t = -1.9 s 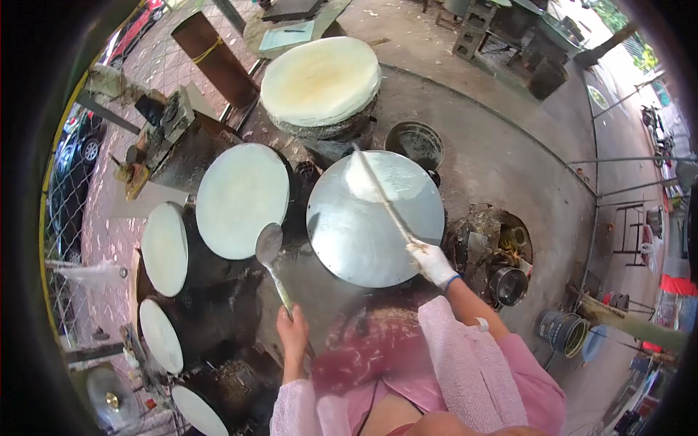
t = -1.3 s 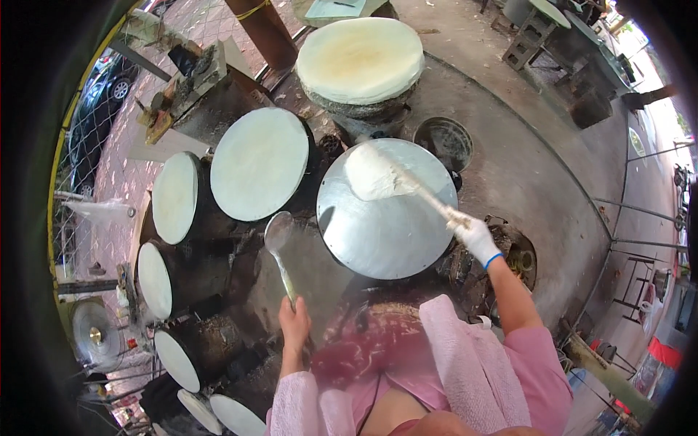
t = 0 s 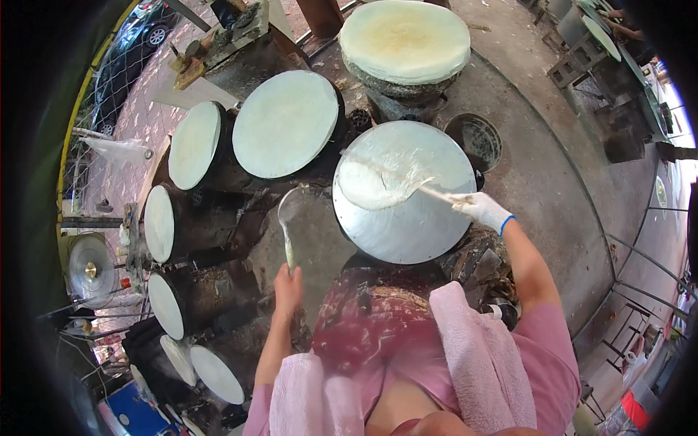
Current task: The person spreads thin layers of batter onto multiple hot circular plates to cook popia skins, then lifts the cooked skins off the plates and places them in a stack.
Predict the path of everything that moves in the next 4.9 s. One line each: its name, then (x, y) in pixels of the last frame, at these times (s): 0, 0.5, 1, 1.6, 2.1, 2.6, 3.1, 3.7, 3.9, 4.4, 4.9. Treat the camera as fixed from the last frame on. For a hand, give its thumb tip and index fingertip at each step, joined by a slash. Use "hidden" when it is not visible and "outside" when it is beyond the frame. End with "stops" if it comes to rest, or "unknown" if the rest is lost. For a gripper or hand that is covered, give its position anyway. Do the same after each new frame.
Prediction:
metal ladle: (287, 234) (324, 202) (334, 245) (232, 249) (247, 260) (259, 268) (262, 277) (369, 181) (404, 172) (391, 219) (332, 238)
long wooden spreader stick: (412, 185) (397, 194) (407, 229) (401, 247) (398, 245) (411, 243) (415, 166) (445, 218) (445, 238) (420, 226) (411, 238)
left hand: (299, 268)/(295, 271) (310, 237)/(305, 236) (319, 275)/(319, 269) (244, 281)/(246, 282) (266, 294)/(267, 295) (279, 304)/(281, 305) (280, 311)/(283, 312) (368, 207)/(367, 212) (407, 186)/(403, 191) (398, 228)/(398, 235) (319, 255)/(329, 262)
right hand: (456, 209)/(452, 200) (445, 222)/(438, 214) (402, 276)/(393, 274) (395, 252)/(388, 261) (404, 273)/(410, 275) (437, 281)/(442, 273) (440, 213)/(450, 190) (447, 268)/(445, 258) (444, 288)/(451, 276) (410, 276)/(411, 266) (423, 277)/(428, 265)

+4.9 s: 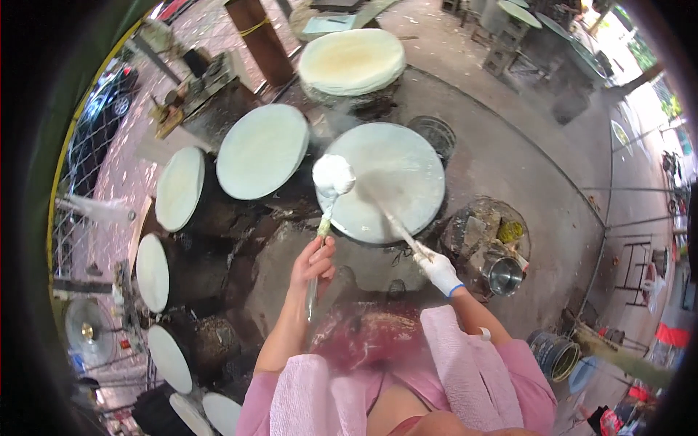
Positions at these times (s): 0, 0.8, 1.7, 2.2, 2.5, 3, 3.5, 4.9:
metal ladle: (326, 218) (157, 300) (132, 265) (130, 239) (136, 215) (142, 193) (168, 176) (150, 241)
long wooden spreader stick: (397, 226) (287, 204) (188, 151) (168, 118) (228, 38) (301, 69) (277, 82) (188, 186)
thin round popia skin: (180, 189) (180, 189) (178, 192) (158, 175) (241, 99) (336, 53) (344, 60) (344, 60)
left hand: (317, 238)/(328, 240) (162, 319)/(163, 318) (132, 281)/(136, 275) (128, 250)/(132, 247) (133, 227)/(138, 223) (137, 203)/(143, 200) (167, 188)/(172, 192) (156, 255)/(157, 258)
right hand: (419, 258)/(420, 247) (305, 248)/(308, 243) (199, 184)/(208, 162) (170, 151)/(176, 137) (245, 60)/(253, 49) (328, 65)/(322, 58) (302, 103)/(303, 90) (200, 202)/(206, 204)

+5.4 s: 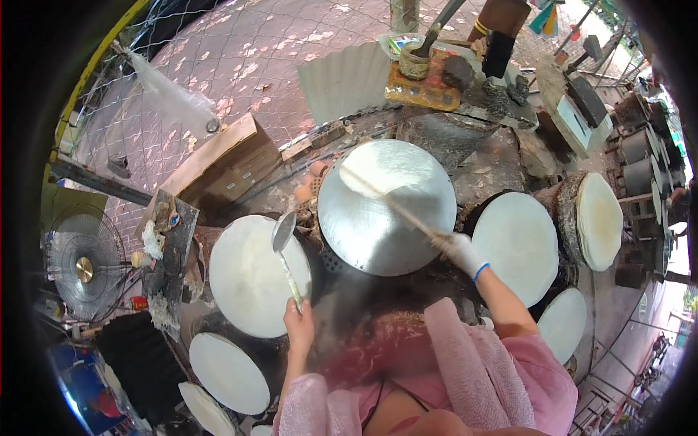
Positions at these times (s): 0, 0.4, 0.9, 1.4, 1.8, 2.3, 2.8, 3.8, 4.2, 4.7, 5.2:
metal ladle: (287, 267) (293, 282) (299, 280) (319, 233) (358, 297) (276, 292) (267, 323) (302, 333) (300, 333) (298, 332) (326, 301)
long wooden spreader stick: (399, 208) (396, 206) (413, 179) (410, 197) (416, 256) (351, 235) (376, 248) (439, 215) (424, 185) (416, 188) (431, 240)
left hand: (307, 301)/(307, 305) (314, 309)/(314, 316) (320, 312)/(317, 315) (322, 268)/(315, 271) (352, 329)/(347, 328) (296, 327)/(297, 326) (290, 353)/(293, 356) (332, 357)/(333, 360) unknown
right hand: (438, 238)/(435, 232) (443, 225)/(439, 218) (447, 203)/(442, 200) (444, 208)/(435, 198) (466, 274)/(456, 265) (358, 263)/(360, 268) (391, 278)/(398, 283) (453, 240)/(457, 245) (450, 224)/(459, 207) (438, 241)/(441, 222) (450, 269)/(444, 263)

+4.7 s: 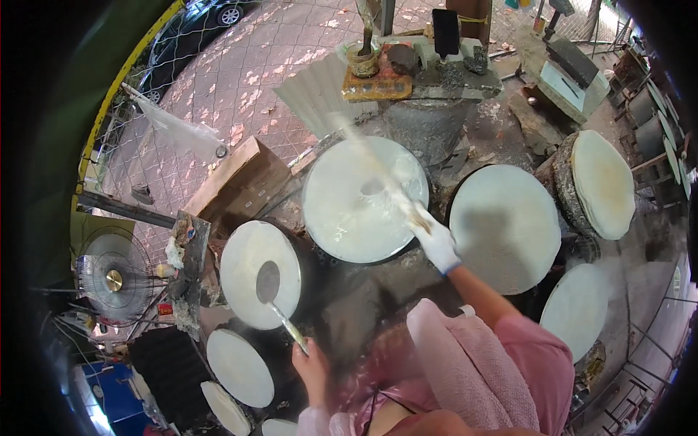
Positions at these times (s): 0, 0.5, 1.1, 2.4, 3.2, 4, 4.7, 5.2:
metal ladle: (280, 315) (303, 286) (355, 200) (275, 320) outside outside outside outside
long wooden spreader stick: (384, 177) (411, 227) (425, 246) (426, 215) (265, 358) (239, 322) (187, 361) (171, 416)
thin round popia skin: (240, 367) (240, 367) (240, 367) (240, 367) (240, 367) (240, 367) (242, 373) (216, 406)
left hand: (311, 339)/(313, 342) (326, 312)/(329, 316) (363, 207)/(361, 214) (285, 336)/(295, 336) outside outside outside outside
right hand: (413, 225)/(416, 206) (434, 253)/(429, 248) (428, 279)/(430, 269) (432, 253)/(428, 243) (295, 365)/(285, 348) (259, 316)/(256, 303) (215, 352)/(199, 345) (184, 403)/(177, 398)

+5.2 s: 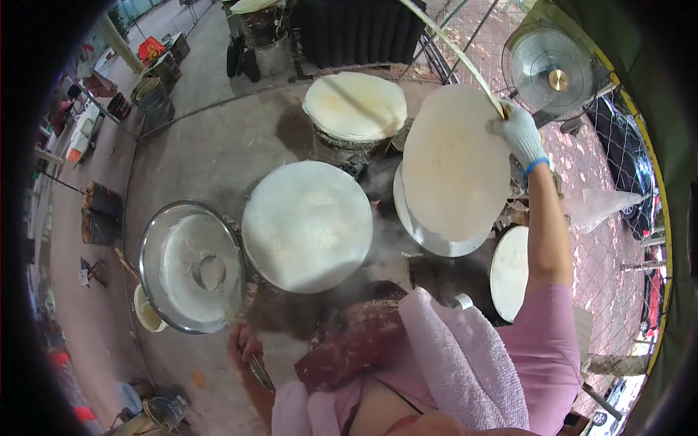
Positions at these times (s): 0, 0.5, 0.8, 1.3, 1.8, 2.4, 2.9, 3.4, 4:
metal ladle: (227, 307) (237, 333) (239, 355) (212, 321) (220, 258) (243, 313) (121, 334) (138, 304) (410, 255)
long wooden spreader stick: (464, 60) (324, 92) (327, 132) (311, 153) (330, 266) (277, 337) (269, 349) (371, 305) (464, 280)
thin round popia skin: (456, 163) (367, 70) (360, 103) stops
left hand: (233, 324)/(243, 321) (247, 349)/(256, 344) (254, 372)/(261, 367) (224, 334)/(235, 338) (222, 274)/(220, 276) (245, 322)/(250, 327) (126, 347)/(136, 349) (144, 314)/(157, 317) (399, 265)/(402, 280)
right hand: (493, 124)/(493, 109) (372, 82)/(360, 71) (351, 122)/(345, 115) (360, 163)/(354, 143) (360, 328)/(372, 308) (309, 377)/(315, 368) (310, 388)/(310, 367) (365, 362)/(378, 344) (450, 333)/(459, 323)

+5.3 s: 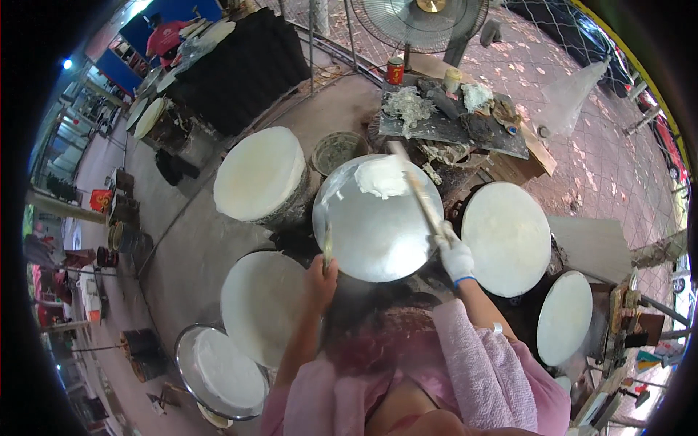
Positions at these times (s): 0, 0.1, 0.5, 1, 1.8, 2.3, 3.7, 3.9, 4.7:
metal ladle: (328, 238) (322, 243) (298, 235) (303, 269) (315, 309) (305, 260) (287, 321) (290, 327) (323, 322)
long wooden spreader stick: (420, 196) (417, 197) (402, 197) (379, 208) (381, 214) (386, 223) (396, 265) (387, 246) (417, 253)
left hand: (336, 260)/(333, 262) (336, 268)/(333, 272) (323, 268)/(331, 269) (322, 293)/(328, 300) (335, 324)/(339, 331) (321, 286)/(317, 293) (308, 353)/(308, 355) (312, 355)/(314, 361) (348, 353)/(344, 355)
right hand: (437, 239)/(437, 232) (438, 241)/(437, 237) (429, 239)/(426, 238) (421, 233)/(417, 233) (430, 218)/(424, 219) (441, 211)/(431, 207) (398, 275)/(401, 282) (408, 279)/(418, 283) (440, 272)/(445, 259)

